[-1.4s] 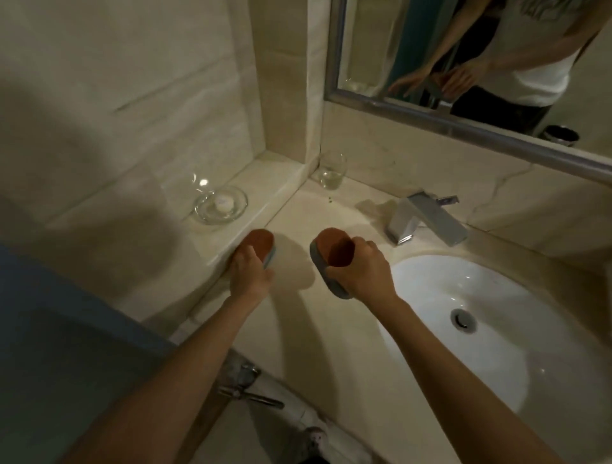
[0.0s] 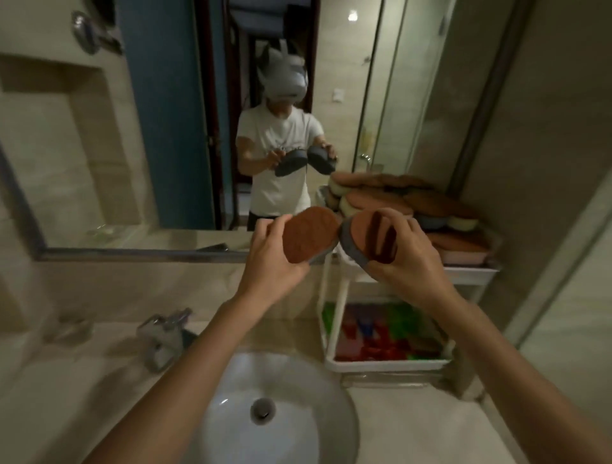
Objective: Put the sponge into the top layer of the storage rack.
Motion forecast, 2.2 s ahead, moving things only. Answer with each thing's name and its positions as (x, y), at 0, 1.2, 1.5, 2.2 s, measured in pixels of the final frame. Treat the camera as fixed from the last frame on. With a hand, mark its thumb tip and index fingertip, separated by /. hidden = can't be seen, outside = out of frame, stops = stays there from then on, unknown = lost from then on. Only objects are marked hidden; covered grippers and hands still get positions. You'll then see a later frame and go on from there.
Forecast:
blue oval sponge with brown top: (308, 235) (411, 225) (410, 226) (406, 225)
blue oval sponge with brown top: (371, 237) (462, 224) (460, 228) (464, 231)
left hand: (307, 259)/(293, 212) (409, 233)/(404, 207) (408, 237)/(399, 210) (405, 237)/(388, 213)
right hand: (359, 258)/(376, 205) (463, 235)/(452, 199) (466, 234)/(449, 207) (439, 249)/(443, 211)

